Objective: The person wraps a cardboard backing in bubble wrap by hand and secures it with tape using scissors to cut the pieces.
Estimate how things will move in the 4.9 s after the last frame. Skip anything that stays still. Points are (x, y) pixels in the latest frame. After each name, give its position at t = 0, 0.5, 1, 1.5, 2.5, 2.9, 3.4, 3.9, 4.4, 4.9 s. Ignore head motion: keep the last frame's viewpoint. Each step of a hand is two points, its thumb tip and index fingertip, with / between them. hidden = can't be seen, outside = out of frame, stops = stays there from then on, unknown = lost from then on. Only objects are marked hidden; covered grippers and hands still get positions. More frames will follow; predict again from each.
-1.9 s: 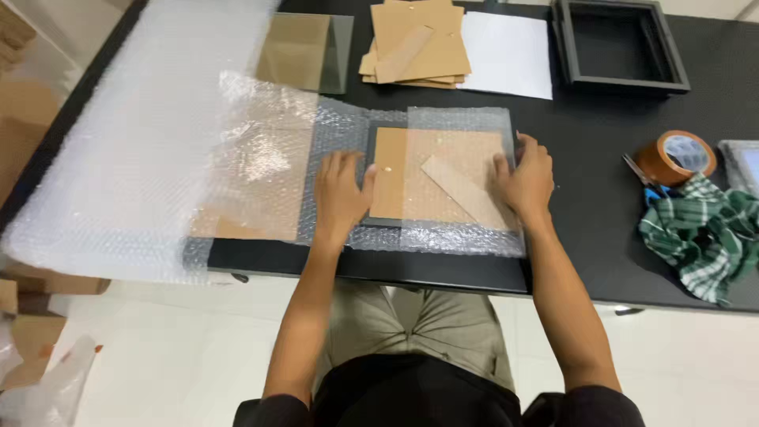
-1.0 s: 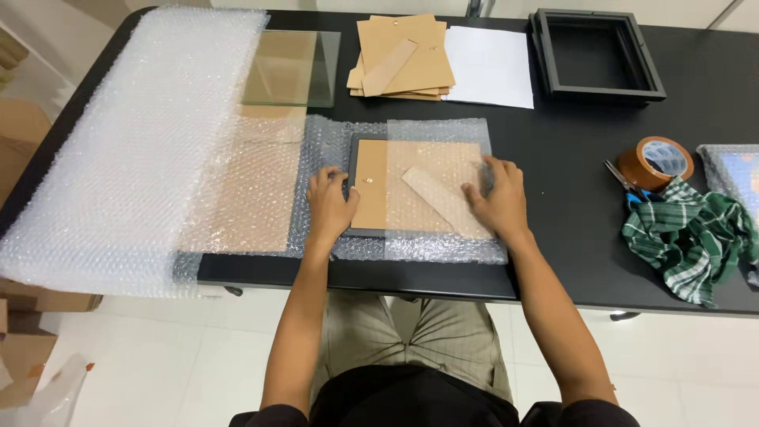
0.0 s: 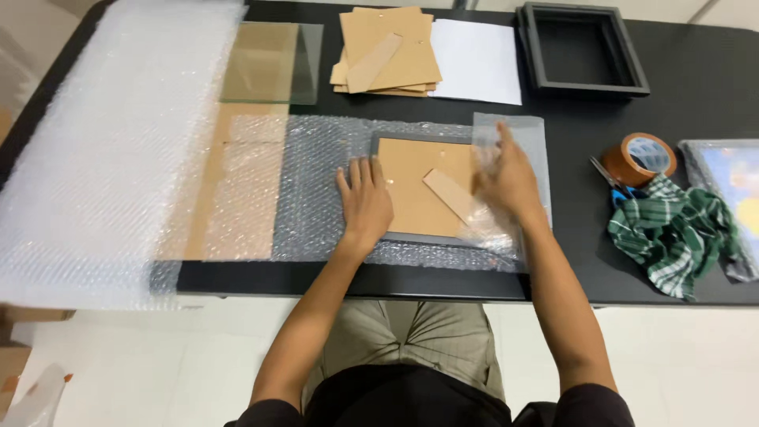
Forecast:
small bubble wrap sheet: (374, 190) (436, 191) (434, 196) (434, 196) (434, 196) (423, 197) (417, 204) (387, 194) (358, 189) (378, 195)
small brown tape piece: (502, 125) (719, 103) (542, 144) (542, 146) (530, 148) (673, 192) (559, 171) (448, 149) (371, 153) (297, 116)
left hand: (387, 182)/(373, 161) (399, 189)/(386, 161) (402, 187)/(390, 164) (389, 187)/(379, 167) (393, 237)/(368, 179) (470, 237)/(465, 191) (513, 138)/(504, 140) (404, 170)/(386, 130) (269, 168)/(241, 149) (265, 177)/(258, 160)
right hand: (481, 180)/(500, 124) (679, 159)/(723, 99) (520, 175)/(543, 141) (516, 181)/(541, 145) (502, 191)/(527, 145) (621, 213)/(678, 197) (506, 196)/(529, 155) (434, 186)/(443, 148) (381, 204)/(369, 153) (268, 144)/(293, 113)

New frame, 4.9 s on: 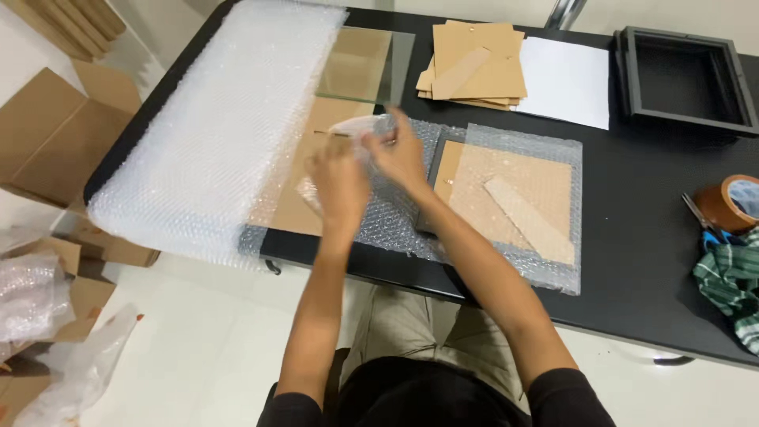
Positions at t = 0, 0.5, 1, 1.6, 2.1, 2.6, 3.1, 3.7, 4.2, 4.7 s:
small bubble wrap sheet: (451, 196) (508, 192) (508, 203) (504, 201) stops
small brown tape piece: (393, 111) (577, 132) (599, 154) (592, 181) (607, 175) (603, 166) (589, 186) (598, 183) (581, 188) (565, 203)
left hand: (354, 163)/(352, 146) (549, 209)/(542, 190) (497, 207)/(493, 176) (524, 217)/(530, 187) (544, 220)/(550, 186) (540, 221)/(553, 184) (548, 217)/(554, 186) stops
right hand: (363, 134)/(387, 108) (552, 166)/(570, 138) (557, 188)/(598, 153) (577, 202)/(592, 179) (573, 200)/(606, 174) (560, 205)/(602, 168) (588, 192)/(588, 186) (598, 190)/(602, 181) (586, 189)/(588, 185) (571, 199)/(568, 196)

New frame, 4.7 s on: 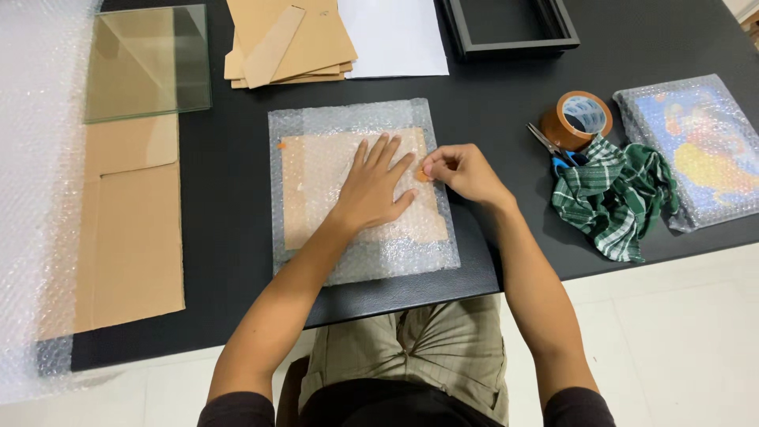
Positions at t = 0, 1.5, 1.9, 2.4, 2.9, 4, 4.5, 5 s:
brown tape roll: (578, 121) (578, 121) (578, 121) (578, 121) (578, 121) (554, 120) (503, 141) (507, 151)
left hand: (415, 194)/(412, 157) (415, 196)/(409, 157) (418, 194)/(409, 170) (394, 177)/(395, 153) (392, 177)/(398, 152) (552, 134)/(557, 95) (503, 149)/(506, 142) (508, 154)/(506, 145)
right hand: (427, 169)/(423, 168) (420, 170)/(422, 156) (422, 172)/(438, 154) (414, 178)/(412, 178) (394, 204)/(399, 159) (552, 140)/(564, 126) (504, 158)/(511, 143) (506, 169)/(516, 154)

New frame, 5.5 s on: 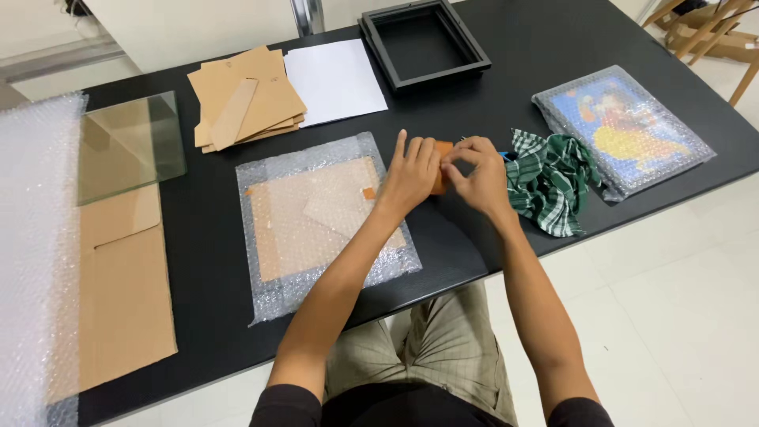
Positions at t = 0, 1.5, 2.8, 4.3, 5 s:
brown tape roll: (440, 166) (428, 179) (428, 181) (438, 186) (439, 187)
blue-handled scissors: (504, 155) (476, 157) (465, 167) (462, 172) (468, 169)
left hand: (436, 157)/(431, 157) (428, 156)/(422, 162) (432, 157)/(429, 158) (437, 196)/(436, 168) (439, 199)/(437, 168)
right hand: (445, 165)/(444, 162) (495, 168)/(498, 165) (444, 159)/(449, 158) (486, 192)/(479, 164) (495, 183)/(490, 164)

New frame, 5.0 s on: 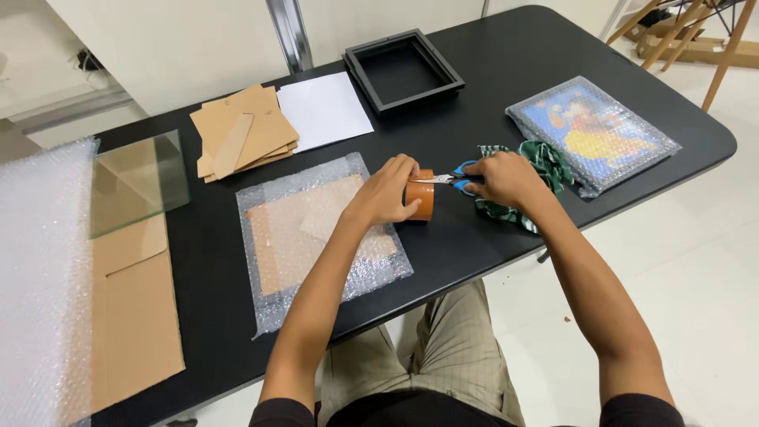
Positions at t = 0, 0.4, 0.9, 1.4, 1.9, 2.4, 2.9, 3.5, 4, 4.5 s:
brown tape roll: (419, 196) (419, 196) (420, 197) (421, 198) (422, 198) (422, 197) (423, 198) (406, 186) (411, 170) (409, 169)
blue-handled scissors: (448, 179) (445, 182) (447, 182) (451, 182) (462, 182) (460, 184) (466, 183) (444, 175) (460, 187) (452, 181)
short brown tape strip: hidden hidden hidden hidden hidden hidden hidden (389, 162) (330, 169) (272, 190)
left hand: (420, 206)/(415, 178) (420, 206)/(415, 178) (416, 181)/(413, 180) (416, 176)/(417, 180) (417, 177)/(418, 181) (416, 177)/(418, 183) (410, 177)/(416, 182) (375, 164)/(380, 167) (320, 178)/(325, 175) (268, 201)/(267, 198)
right hand: (471, 188)/(465, 171) (462, 200)/(456, 172) (461, 193)/(454, 173) (467, 194)/(462, 175) (476, 198)/(472, 175) (479, 200)/(471, 180) (483, 190)/(477, 177) (446, 173)/(456, 178) (396, 194)/(399, 178) (459, 194)/(474, 186)

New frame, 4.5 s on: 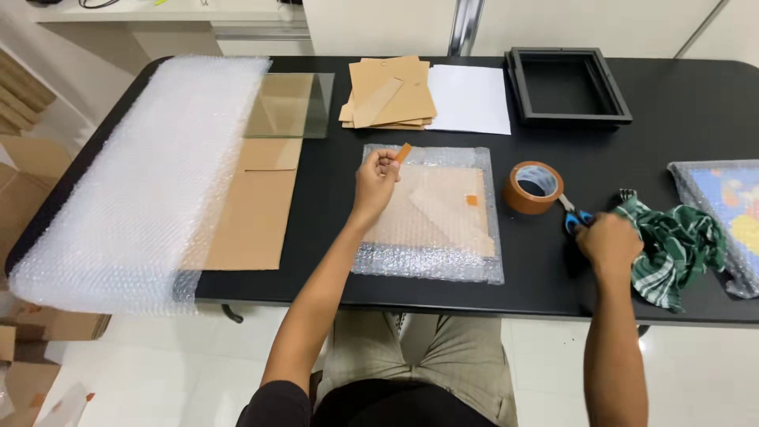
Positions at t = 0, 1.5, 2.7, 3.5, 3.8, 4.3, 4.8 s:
blue-handled scissors: (573, 213) (440, 178) (443, 182) (462, 182) (493, 196) (535, 230) (533, 240)
short brown tape strip: (403, 153) (412, 152) (417, 162) (439, 158) (474, 173) (509, 191) (528, 196)
left hand: (396, 161)/(396, 158) (406, 164)/(406, 146) (411, 170)/(412, 147) (418, 177)/(412, 156) (452, 173)/(451, 164) (510, 193)/(511, 192) (521, 199)/(526, 196)
right hand: (575, 229)/(595, 228) (448, 184)/(444, 190) (454, 192)/(447, 193) (472, 197)/(471, 184) (504, 214)/(508, 198) (545, 252)/(555, 236) (558, 214)/(558, 207)

